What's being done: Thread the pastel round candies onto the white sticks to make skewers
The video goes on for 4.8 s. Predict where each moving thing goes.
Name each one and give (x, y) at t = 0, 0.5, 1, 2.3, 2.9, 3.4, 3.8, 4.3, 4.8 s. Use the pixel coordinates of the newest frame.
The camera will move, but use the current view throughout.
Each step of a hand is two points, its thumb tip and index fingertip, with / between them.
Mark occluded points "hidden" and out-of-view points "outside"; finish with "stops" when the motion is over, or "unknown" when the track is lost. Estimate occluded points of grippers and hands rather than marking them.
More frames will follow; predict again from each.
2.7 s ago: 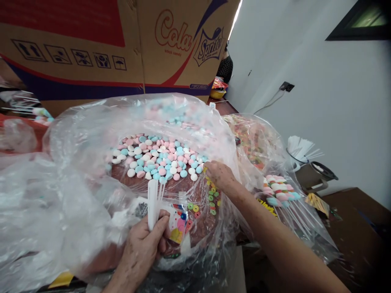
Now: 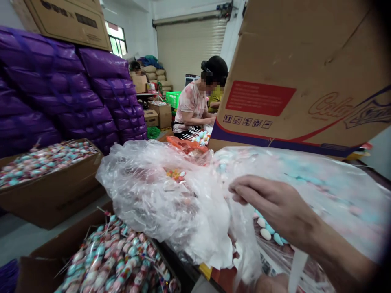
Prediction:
bundle of white sticks: hidden (283, 262) (306, 266) (315, 268) (329, 284) (286, 256) (286, 259) (298, 269) (296, 269)
white skewer stick: hidden hidden hidden hidden (342, 289) (312, 267) (312, 270) (322, 280) (319, 280)
pink round candy: hidden hidden hidden hidden hidden hidden (350, 270) (342, 264) (345, 267)
right hand: (238, 188)/(232, 196) outside outside outside outside (355, 271)/(333, 256) (345, 263)/(334, 251) (357, 266)/(340, 250) (357, 268)/(344, 254)

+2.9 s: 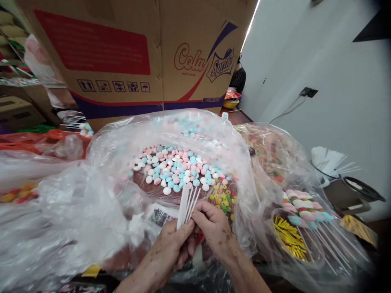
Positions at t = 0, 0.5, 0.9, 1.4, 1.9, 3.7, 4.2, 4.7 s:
bundle of white sticks: (185, 208) (163, 206) (168, 207) (176, 208) (176, 208) hidden hidden hidden
white skewer stick: (194, 204) (180, 202) (184, 202) (189, 205) (189, 205) hidden hidden hidden
pink round candy: hidden hidden (208, 185) (195, 187) (197, 188) hidden hidden hidden
left hand: (196, 217)/(197, 246) (180, 213)/(181, 218) (181, 216)/(183, 223) (185, 220)/(185, 228) (184, 219)/(186, 226) unknown
right hand: (192, 212)/(194, 222) (214, 183)/(207, 181) (205, 183)/(203, 178) (199, 185)/(198, 178) (199, 186)/(199, 179) (215, 192)/(208, 188) (216, 191)/(216, 199) (209, 196)/(208, 197)

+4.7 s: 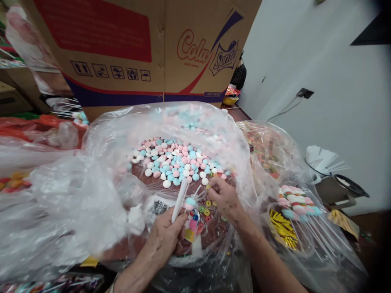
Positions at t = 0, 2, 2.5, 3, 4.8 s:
yellow ring candy: (208, 187) (189, 194) (189, 194) hidden (186, 198)
white round candy: hidden (202, 174) (203, 176) (202, 177) (188, 192)
right hand: (208, 189)/(208, 190) (204, 175)/(199, 173) (205, 177)/(200, 175) (203, 180)/(197, 177) (200, 190)/(193, 184)

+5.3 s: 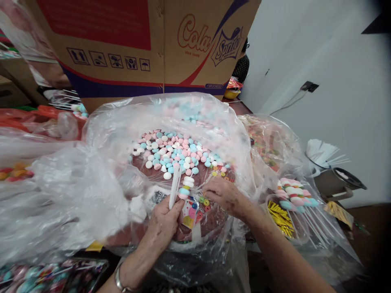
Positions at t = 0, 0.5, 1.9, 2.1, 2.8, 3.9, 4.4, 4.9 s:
bundle of white sticks: (175, 188) (179, 191) (168, 190) (164, 189) (175, 191) stops
white skewer stick: (186, 189) (189, 191) (182, 187) (178, 186) (187, 188) (188, 188) (194, 187) (308, 177)
white round candy: (188, 182) (193, 184) (183, 182) (180, 180) (189, 183) (188, 184) (188, 187) hidden
yellow-orange ring candy: hidden (203, 193) (185, 175) (182, 174) (191, 176) (191, 179) (190, 182) hidden
pink and blue candy pair: hidden hidden hidden (196, 168) (198, 169) (193, 175) (190, 177) hidden
left hand: (184, 200)/(183, 202) (187, 203)/(188, 206) (183, 199)/(181, 209) (180, 197)/(177, 213) (185, 201)/(185, 204) (185, 200)/(185, 206) unknown
right hand: (203, 191)/(204, 198) (203, 195)/(203, 197) (199, 170)/(195, 170) (198, 170)/(194, 170) (197, 169)/(197, 166) (197, 177)/(188, 173) (184, 190)/(183, 171) (305, 170)/(299, 156)

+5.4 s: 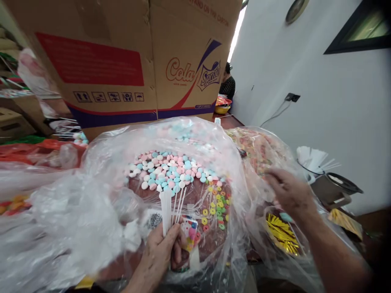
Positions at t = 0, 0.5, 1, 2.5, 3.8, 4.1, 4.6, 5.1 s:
bundle of white sticks: (167, 213) (161, 212) (161, 211) (165, 212) hidden (177, 211) (175, 211) (174, 210)
white skewer stick: (291, 189) (282, 194) stops
white skewer stick: (181, 204) (182, 205) (175, 205) (179, 204) hidden (188, 210) (185, 211) (184, 206)
pink round candy: hidden hidden hidden (192, 191) (196, 189) (195, 191) (191, 196) (178, 214)
blue round candy: hidden hidden hidden (195, 188) (198, 185) (196, 187) (193, 193) (180, 210)
left hand: (182, 222)/(183, 240) (175, 218)/(180, 233) (174, 218)/(174, 224) (176, 219)/(176, 229) unknown
right hand: (266, 180)/(260, 179) (178, 205)/(186, 214) (193, 184)/(185, 184) (195, 190)/(191, 189) (197, 188)/(194, 183) (195, 190)/(192, 185) (194, 196)/(188, 188) (184, 214)/(173, 210)

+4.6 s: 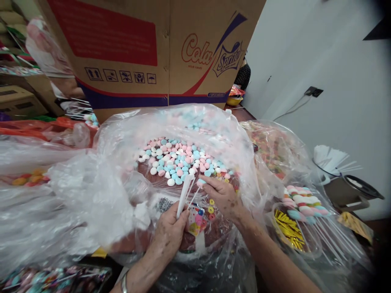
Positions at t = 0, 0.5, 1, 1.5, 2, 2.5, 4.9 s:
pink round candy: (200, 185) (187, 200) (192, 199) (192, 199) (193, 199) (195, 200) (190, 198)
blue round candy: (202, 181) (189, 197) (194, 194) (193, 194) (196, 195) (198, 196) (192, 194)
yellow ring candy: hidden hidden hidden hidden (213, 178) (205, 181) (195, 188)
left hand: (187, 210)/(189, 215) (187, 210)/(188, 211) (187, 209)/(187, 209) (187, 209)/(188, 210) (187, 211)/(190, 210) (188, 211)/(194, 208) (187, 210)/(187, 208)
right hand: (203, 185)/(197, 176) (193, 201)/(182, 196) (224, 181)/(222, 185) (220, 178)/(220, 181) (216, 180)/(212, 181) (205, 183)/(203, 179) (203, 182)/(201, 184)

